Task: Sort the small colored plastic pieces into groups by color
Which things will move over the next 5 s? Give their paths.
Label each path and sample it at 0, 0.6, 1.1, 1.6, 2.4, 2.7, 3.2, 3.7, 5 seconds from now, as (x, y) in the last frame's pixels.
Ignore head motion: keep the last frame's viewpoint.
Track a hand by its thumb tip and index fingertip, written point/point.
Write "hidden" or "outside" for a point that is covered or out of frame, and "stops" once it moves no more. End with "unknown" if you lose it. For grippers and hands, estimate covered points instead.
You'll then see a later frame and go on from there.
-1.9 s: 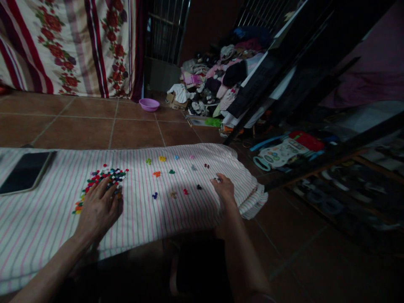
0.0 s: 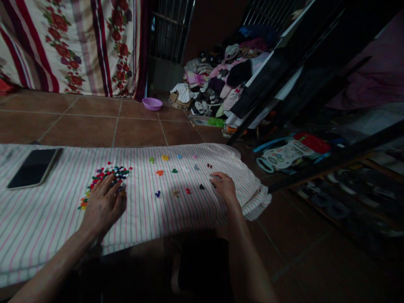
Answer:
left hand: (121, 193)/(123, 185) (119, 194)/(122, 187) (113, 196)/(117, 188) (105, 202)/(112, 192) (76, 203)/(86, 195) (89, 198)/(96, 191) (71, 212)/(81, 203) (94, 202)/(100, 190) (96, 184)/(100, 178)
right hand: (213, 179)/(211, 176) (162, 195)/(159, 190) (156, 201)/(154, 202) (153, 199)/(150, 202) (189, 192)/(186, 187) (190, 191)/(186, 190) (191, 190)/(189, 185) (136, 199)/(129, 198) (144, 178)/(139, 176)

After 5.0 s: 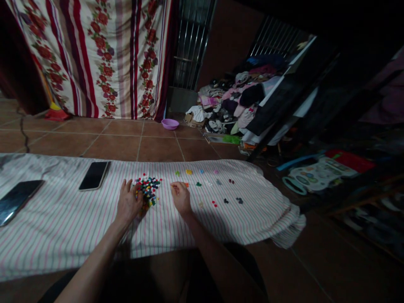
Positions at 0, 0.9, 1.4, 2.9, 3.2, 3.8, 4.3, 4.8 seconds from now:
yellow plastic piece: (172, 184) (191, 169) (191, 170) (189, 172) (189, 172) hidden hidden hidden
red plastic piece: (161, 179) (161, 179) (161, 179) (162, 181) (163, 185) (184, 197) (215, 199) (221, 207)
left hand: (139, 191)/(140, 186) (137, 192)/(137, 187) (136, 190)/(136, 187) (128, 201)/(128, 195) (126, 203)/(127, 197) (127, 221)/(125, 209) (129, 233)/(125, 217) (156, 245)/(156, 235)
right hand: (173, 189)/(170, 187) (194, 170)/(189, 169) (194, 172)/(188, 169) (163, 182)/(159, 182) (164, 186)/(160, 187) (186, 199)/(181, 199) (215, 201)/(210, 198) (223, 211)/(216, 207)

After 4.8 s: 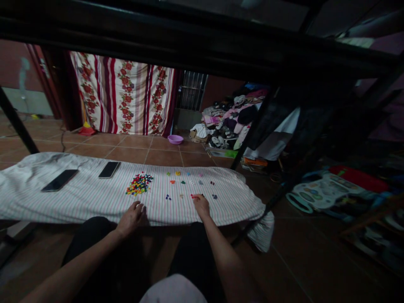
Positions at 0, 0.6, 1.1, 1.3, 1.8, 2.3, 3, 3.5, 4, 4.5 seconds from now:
left hand: (142, 210)/(144, 207) (165, 205)/(165, 199) (170, 197)/(171, 197) (170, 196)/(172, 197) (169, 195)/(172, 197) (170, 194)/(172, 196) (158, 195)/(160, 193) (122, 201)/(124, 196) (122, 208)/(122, 198) (124, 209)/(122, 198)
right hand: (197, 200)/(193, 198) (193, 198)/(194, 194) (194, 198)/(192, 196) (193, 198)/(192, 194) (193, 197)/(192, 196) (193, 197)/(191, 195) (192, 197)/(192, 193) (195, 194)/(195, 193) (163, 190)/(160, 190) (151, 188)/(148, 186)

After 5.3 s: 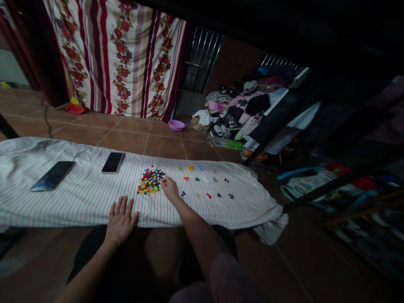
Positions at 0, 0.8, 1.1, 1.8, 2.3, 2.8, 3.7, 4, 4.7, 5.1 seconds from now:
light blue plastic piece: (162, 180) (204, 170) stops
brown plastic piece: hidden hidden hidden hidden hidden hidden hidden (160, 180) (180, 174) (212, 175)
left hand: (137, 214)/(132, 200) (136, 214)/(132, 201) (140, 200)/(134, 190) (143, 190)/(138, 183) stops
right hand: (164, 184)/(161, 182) (205, 172)/(201, 170) stops

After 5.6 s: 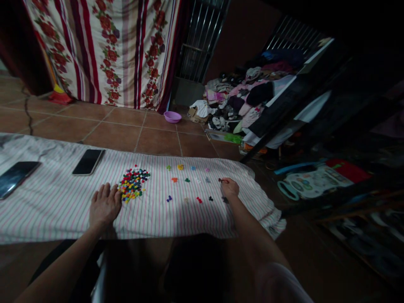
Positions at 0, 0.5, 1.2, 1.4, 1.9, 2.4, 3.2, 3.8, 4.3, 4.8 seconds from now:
yellow plastic piece: hidden hidden hidden hidden hidden hidden hidden (141, 189) (144, 189) (177, 168)

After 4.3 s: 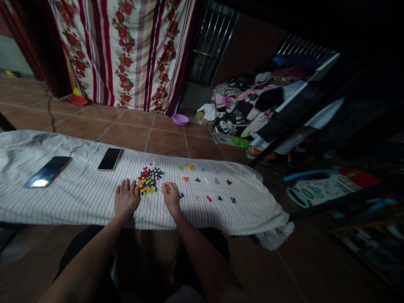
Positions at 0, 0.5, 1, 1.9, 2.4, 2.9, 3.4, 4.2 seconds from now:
yellow plastic piece: (163, 185) (191, 168) stops
right hand: (165, 187)/(163, 186) (192, 172)/(189, 170) (195, 168)/(192, 167) (194, 169)/(191, 167) unknown

